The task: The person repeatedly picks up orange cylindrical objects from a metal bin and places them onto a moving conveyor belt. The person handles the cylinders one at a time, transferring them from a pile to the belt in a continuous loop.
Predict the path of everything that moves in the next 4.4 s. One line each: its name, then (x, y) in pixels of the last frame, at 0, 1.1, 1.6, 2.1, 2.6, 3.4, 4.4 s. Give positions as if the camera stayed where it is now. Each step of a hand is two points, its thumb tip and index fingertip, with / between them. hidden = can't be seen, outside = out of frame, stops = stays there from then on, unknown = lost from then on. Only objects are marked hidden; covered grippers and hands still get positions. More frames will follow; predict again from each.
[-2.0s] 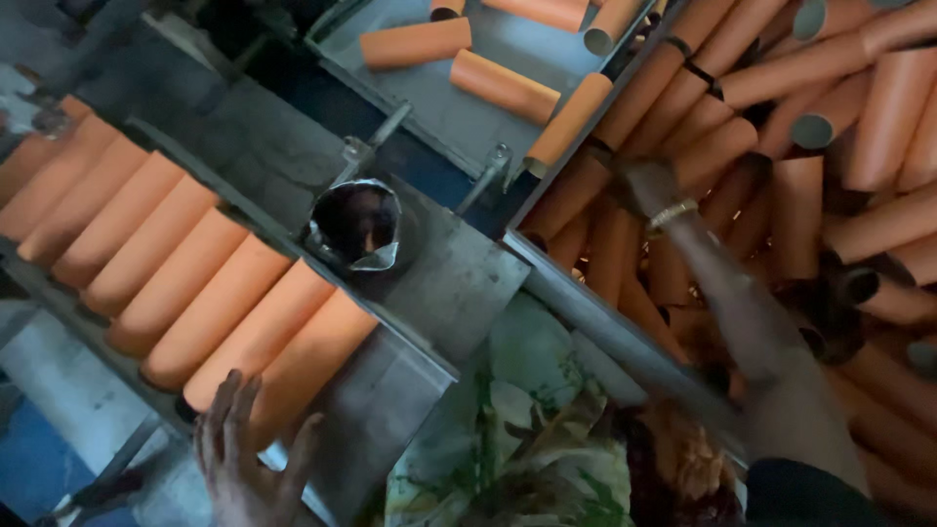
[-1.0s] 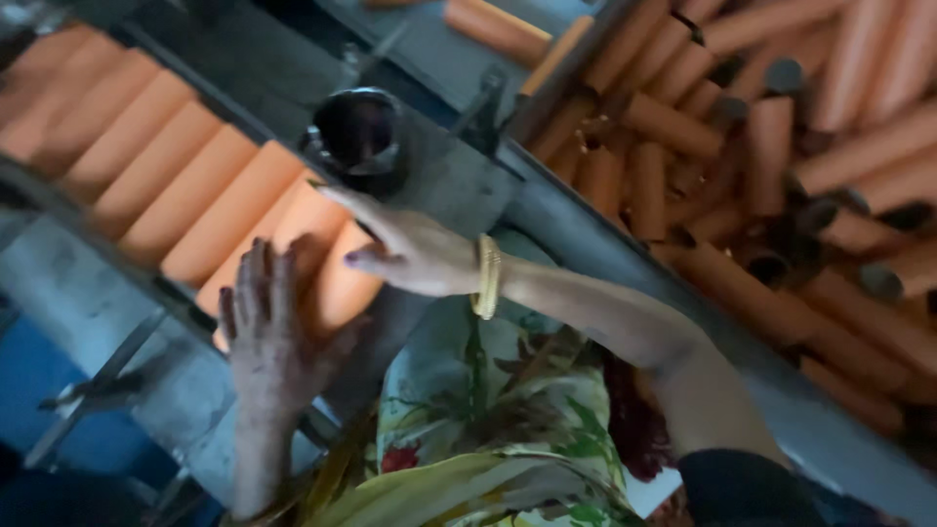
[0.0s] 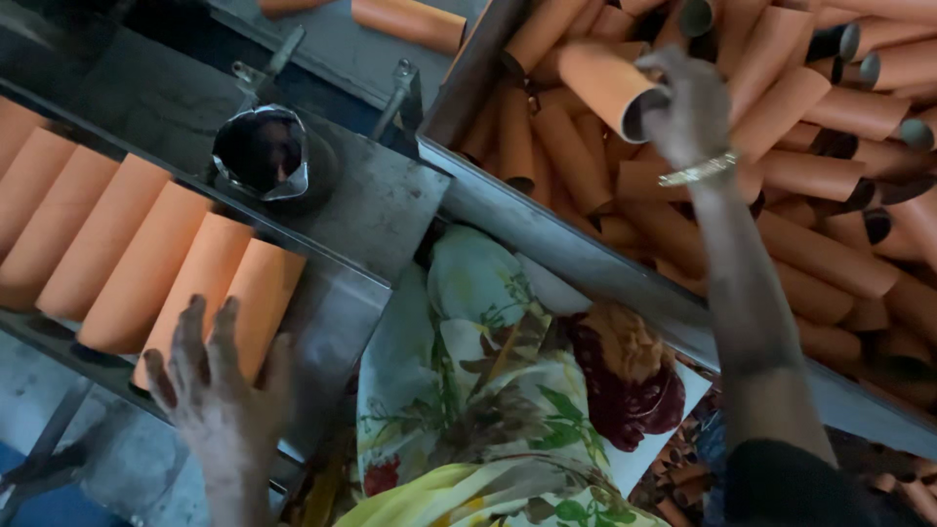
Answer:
orange paper tube: (198, 296) (154, 280) (154, 280) (154, 280) hidden hidden hidden
orange paper tube: (256, 310) (224, 282) stops
orange paper tube: (608, 88) (258, 304) (267, 308) (405, 331) stops
orange paper tube: hidden (598, 73) (619, 56) (455, 346) (308, 316) (163, 273) (163, 273)
orange paper tube: hidden hidden hidden (716, 173) (655, 184) (649, 206) (272, 301)
left hand: (283, 340)/(228, 303) (269, 365)/(204, 316) (274, 352)/(212, 319) (419, 327)/(379, 270) (368, 322)/(323, 277) (431, 358)/(384, 306) (284, 364)/(227, 316)
right hand: (643, 91)/(636, 67) (622, 108)/(641, 74) (635, 75)/(641, 58) (485, 353)/(467, 315) (655, 234)/(663, 193) (596, 261)/(642, 189) (636, 191)/(636, 174)

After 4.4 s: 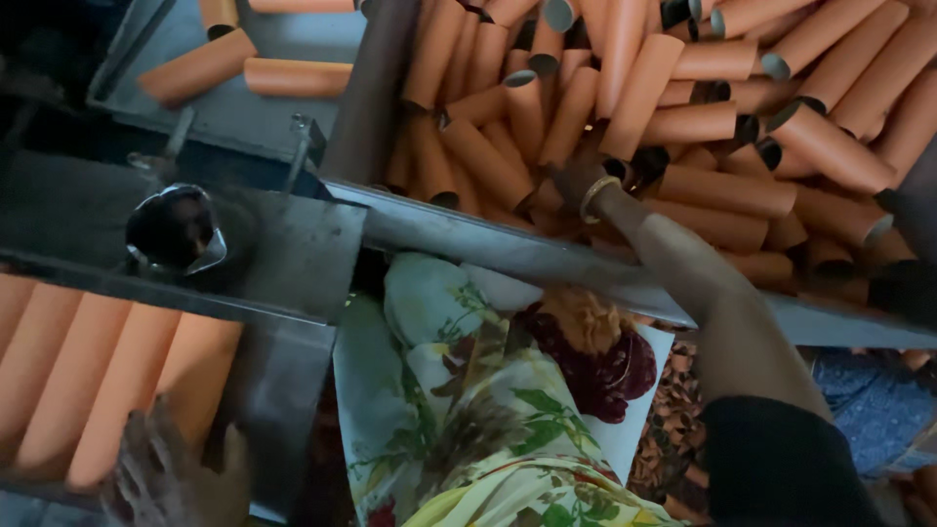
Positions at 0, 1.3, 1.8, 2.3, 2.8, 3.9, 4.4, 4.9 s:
orange paper tube: (193, 381) outside stops
orange paper tube: (553, 198) (180, 375) (191, 385) (56, 414) stops
orange paper tube: (524, 114) (529, 93) (536, 92) (485, 86) (261, 363) (144, 377) (27, 430) (27, 430)
orange paper tube: hidden hidden hidden hidden hidden (569, 105) (271, 406) (188, 382)
orange paper tube: hidden hidden hidden hidden hidden (601, 89) (419, 266) (381, 339)
left hand: (234, 439)/(158, 405) (204, 428)/(138, 397) (221, 422)/(142, 389) (282, 401)/(191, 363) (285, 394)/(203, 345) (213, 420)/(136, 403) (354, 422)/(261, 359) (224, 417)/(145, 371)
right hand: (558, 183)/(554, 167) (528, 133)/(525, 111) (528, 124)/(525, 119) (506, 120)/(504, 115) (507, 119)/(512, 81) (590, 95)/(587, 99) (431, 317)/(424, 321) (412, 353)/(391, 351)

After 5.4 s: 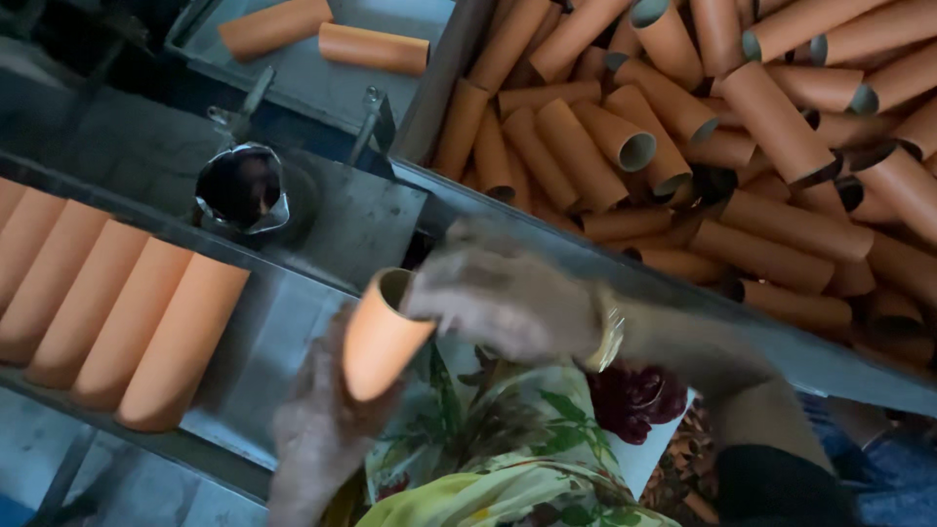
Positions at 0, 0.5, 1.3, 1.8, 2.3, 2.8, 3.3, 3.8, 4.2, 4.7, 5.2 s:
orange paper tube: (384, 334) (247, 341) (162, 339) (162, 339) (162, 339) (162, 339) (162, 339) (162, 339) hidden hidden hidden
orange paper tube: (649, 139) (634, 120) (384, 158) (217, 324) (233, 317) (230, 322) (179, 327) (115, 313) stops
orange paper tube: (612, 133) (603, 130) (416, 255) (271, 355) (282, 353) (277, 357) (250, 339) (225, 346) (165, 330) stops
orange paper tube: hidden hidden hidden hidden (643, 100) (643, 100) (658, 80) (416, 115) (212, 355) (208, 316) (190, 306)
orange paper tube: hidden hidden hidden hidden (588, 123) (603, 142) (631, 117) (453, 202) (267, 377) (253, 341) (230, 321)
left hand: (394, 378)/(337, 308) (260, 392)/(192, 342) (231, 386)/(137, 361) (304, 397)/(204, 340) (296, 386)/(220, 342) (288, 390)/(218, 350) (279, 380)/(203, 346) (239, 392)/(158, 364) (320, 398)/(221, 340) (293, 380)/(212, 339) (282, 380)/(207, 346)
right hand: (450, 317)/(428, 302) (612, 202)/(604, 151) (509, 191)/(504, 145) (282, 291)/(218, 272) (566, 168)/(563, 144) (622, 187)/(637, 128) (679, 104)/(674, 87) (550, 173)/(553, 154) (323, 305)/(275, 309) (491, 94)/(474, 65) (521, 121)/(506, 91)

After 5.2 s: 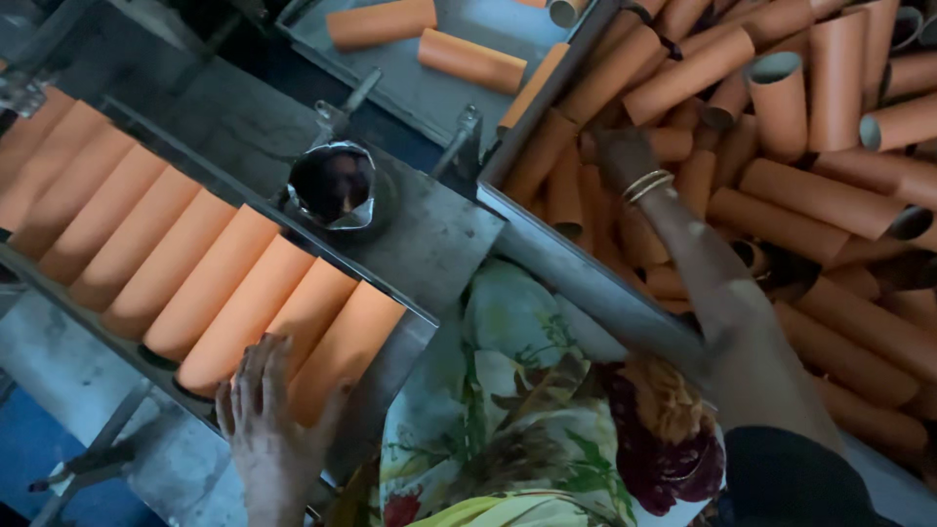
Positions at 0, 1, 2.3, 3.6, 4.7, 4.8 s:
orange paper tube: (303, 322) outside outside outside hidden hidden
orange paper tube: (347, 351) outside outside outside hidden hidden
orange paper tube: hidden (571, 186) (443, 421) (232, 395) (164, 333) (164, 333)
orange paper tube: hidden hidden hidden (588, 233) (294, 349) (286, 350)
orange paper tube: hidden hidden hidden hidden (649, 223) (667, 217)
left hand: (342, 385)/(283, 340) (340, 377)/(284, 344) (367, 392)/(300, 334) (339, 378)/(289, 328) (307, 389)/(261, 330) (309, 387)/(261, 331)
right hand: (604, 162)/(595, 129) (563, 182)/(554, 161) (570, 300)/(562, 305) (607, 209)/(606, 190) (642, 219)/(647, 203) (661, 208)/(661, 194)

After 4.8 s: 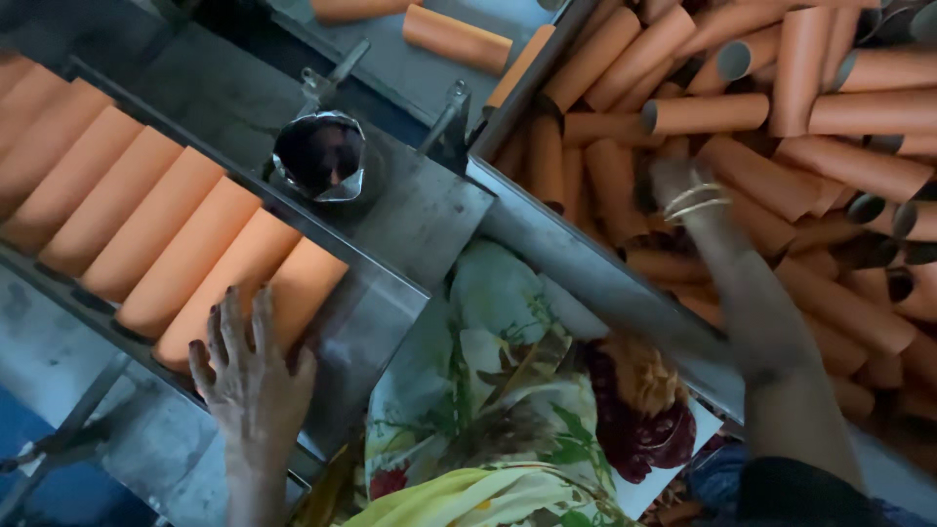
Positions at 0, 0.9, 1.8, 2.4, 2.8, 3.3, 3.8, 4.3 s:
orange paper tube: (662, 190) (341, 316) (242, 236) (242, 236) (242, 236) (242, 236) (242, 236) hidden
orange paper tube: (613, 187) (619, 178) (484, 298) (331, 335) (283, 305) (253, 306) stops
orange paper tube: (707, 114) (707, 114) (707, 114) (733, 112) (726, 111) (546, 216) (341, 309) (293, 278)
left hand: (308, 347)/(260, 288) (345, 361)/(293, 294) (451, 362)/(442, 300) (332, 363)/(289, 312) (325, 349)/(281, 304) (451, 350)/(419, 283) (340, 342)/(275, 296) (302, 342)/(233, 308)
right hand: (652, 187)/(652, 173) (627, 224)/(602, 185) (574, 289)/(552, 258) (656, 126)/(667, 109) (720, 121)/(730, 107) (653, 244)/(651, 246) (630, 100)/(647, 56) (661, 57)/(687, 17)

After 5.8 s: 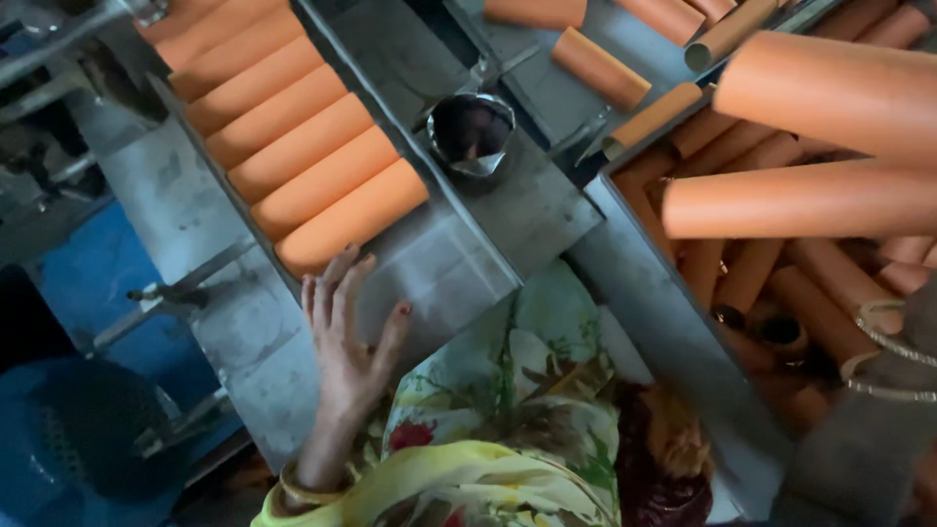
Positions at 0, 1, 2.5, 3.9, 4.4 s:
orange paper tube: (827, 95) (409, 237) (371, 121) stops
orange paper tube: (798, 201) (435, 300) (430, 230) (390, 154) (390, 154)
orange paper tube: hidden hidden (659, 217) (818, 108) (474, 235)
left hand: (404, 309)/(370, 263) (376, 288)/(360, 225) (393, 280)/(365, 222) (416, 276)/(390, 221) (454, 285)/(446, 209)
right hand: (841, 223)/(855, 196) (478, 239)/(460, 217) (720, 208)/(716, 186) (844, 145)/(862, 146) (696, 225)/(692, 179)

